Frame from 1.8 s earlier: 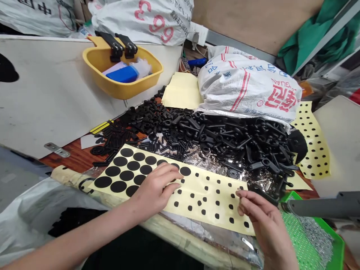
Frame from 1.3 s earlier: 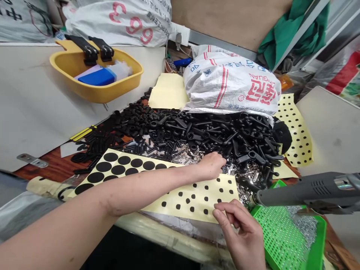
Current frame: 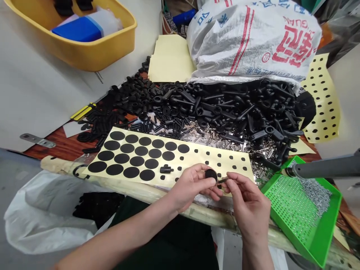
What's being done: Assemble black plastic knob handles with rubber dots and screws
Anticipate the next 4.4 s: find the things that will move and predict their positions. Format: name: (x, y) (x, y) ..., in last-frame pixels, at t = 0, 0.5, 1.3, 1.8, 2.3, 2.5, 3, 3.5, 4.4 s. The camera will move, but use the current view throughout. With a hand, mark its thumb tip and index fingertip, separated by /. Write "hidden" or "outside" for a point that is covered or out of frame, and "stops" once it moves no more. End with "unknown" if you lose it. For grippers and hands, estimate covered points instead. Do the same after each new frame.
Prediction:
round black plastic cap: (211, 176) (210, 176) (214, 180) (215, 179) (215, 181) stops
thin metal strip: (222, 180) (221, 178) (223, 182) (226, 181) (224, 185) (224, 186) (222, 187) (221, 186) (212, 179)
left hand: (222, 181)/(215, 174) (216, 175)/(220, 173) (216, 175)/(222, 177) (217, 175)/(220, 176) (218, 176)/(222, 178) (219, 177)/(222, 179) (222, 180)/(222, 181) (223, 181)/(223, 180) (223, 185)/(223, 181)
right hand: (229, 181)/(229, 174) (232, 180)/(233, 181) (229, 189)/(228, 182) (231, 185)/(233, 181) (230, 192)/(230, 187) (229, 192)/(230, 187) (224, 190)/(225, 187) (221, 189)/(222, 188) (221, 191)/(220, 194)

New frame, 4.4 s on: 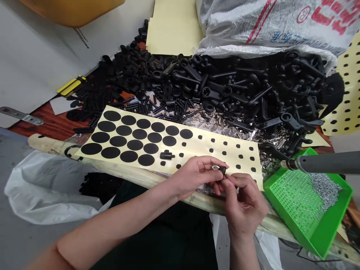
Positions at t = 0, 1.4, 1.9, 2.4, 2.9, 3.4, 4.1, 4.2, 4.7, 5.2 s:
round black plastic cap: (222, 172) (227, 180) (209, 172) (206, 162) (207, 167) (205, 169) (205, 174) (206, 175) (210, 175) (210, 176)
thin metal strip: (216, 168) hidden (199, 173) (198, 163) hidden hidden hidden hidden hidden hidden
black plastic cylindrical stem: (166, 155) (166, 155) (175, 158) (186, 160) (195, 167) (196, 171) (197, 175) (197, 177) (199, 174) (200, 174)
left hand: (230, 176)/(228, 170) (231, 189)/(229, 175) (178, 168)/(182, 151) (193, 169)/(186, 159) (200, 171)/(197, 167) (193, 174)/(199, 173) (195, 176)/(199, 179) (195, 177)/(200, 179) (205, 182)/(206, 169) (208, 181)/(207, 174)
right hand: (225, 180)/(225, 184) (228, 189)/(229, 191) (213, 170)/(214, 176) (212, 165)/(212, 168) (213, 167)/(213, 175) (203, 176)/(210, 170) (202, 182)/(209, 173) (202, 181)/(209, 173) (206, 184)/(213, 168) (204, 183)/(212, 172)

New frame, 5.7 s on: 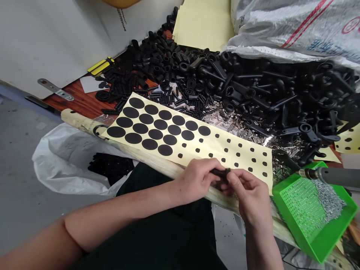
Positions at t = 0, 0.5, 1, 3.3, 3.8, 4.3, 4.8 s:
round black plastic cap: (227, 175) (227, 173) (227, 179) hidden (232, 168) (237, 166) (258, 151)
black plastic cylindrical stem: (219, 174) (218, 173) (218, 176) (220, 165) (222, 164) (228, 162) (250, 149)
left hand: (216, 175)/(225, 175) (216, 176)/(223, 176) (216, 176)/(224, 177) (216, 171)/(221, 168) (219, 169)/(225, 169) (233, 169)/(230, 163) (252, 154)/(249, 144)

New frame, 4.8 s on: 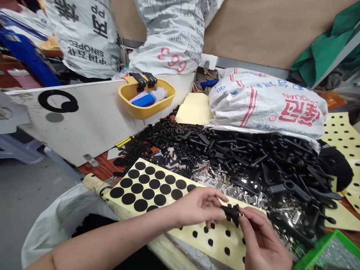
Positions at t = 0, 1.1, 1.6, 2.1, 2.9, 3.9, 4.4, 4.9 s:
round black plastic cap: (236, 214) (218, 226) (223, 222) (228, 218) (256, 197) (233, 181) (231, 180) hidden
black plastic cylindrical stem: (228, 212) (210, 225) (215, 221) (220, 218) (244, 195) hidden hidden hidden
black plastic lever handle: hidden hidden hidden hidden (217, 187) (224, 183) stops
left hand: (226, 219)/(228, 206) (214, 216)/(217, 232) (214, 171)/(212, 165) (213, 153)/(213, 149) (223, 167)/(220, 174) (228, 188)/(229, 176) (225, 187)/(230, 180) (221, 186)/(229, 175)
right hand: (238, 216)/(239, 215) (225, 227)/(219, 225) unknown

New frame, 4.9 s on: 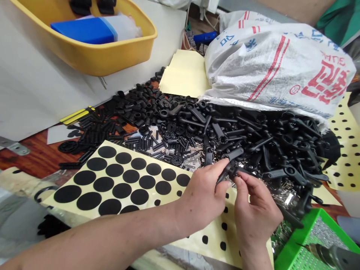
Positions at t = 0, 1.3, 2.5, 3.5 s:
black plastic lever handle: (226, 173) (230, 185) (241, 187) (228, 187)
left hand: (223, 180)/(232, 166) (244, 194)/(246, 179) (249, 185)/(247, 176) (241, 180)/(238, 175)
right hand: (240, 178)/(238, 175) (243, 182)/(238, 175) (246, 193)/(253, 180) (251, 183)/(237, 174)

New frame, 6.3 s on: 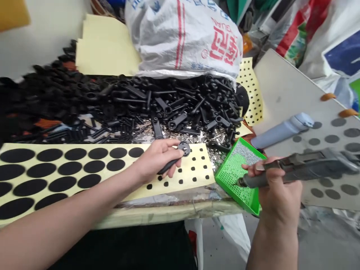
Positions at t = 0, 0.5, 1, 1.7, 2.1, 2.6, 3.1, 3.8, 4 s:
black plastic lever handle: (175, 157) (199, 172) (194, 168) (194, 169) (195, 168) stops
grey electric screwdriver: (304, 170) (306, 180) (287, 165) (285, 169) (276, 171) (259, 163) (255, 161) (254, 162) (252, 162)
left hand: (186, 152)/(186, 144) (206, 167)/(207, 165) (204, 163)/(201, 165) (199, 164)/(200, 158) (199, 165)/(198, 157) (198, 166)/(199, 159) (198, 167)/(201, 165) (198, 167)/(200, 168) (198, 168)/(200, 169)
right hand: (273, 165)/(269, 164) (276, 160)/(274, 170) (259, 150)/(259, 160) (262, 153)/(260, 164) (290, 158)/(274, 163) (263, 159)/(247, 156) (255, 158)/(243, 155) (248, 160)/(240, 156) (242, 157)/(237, 155)

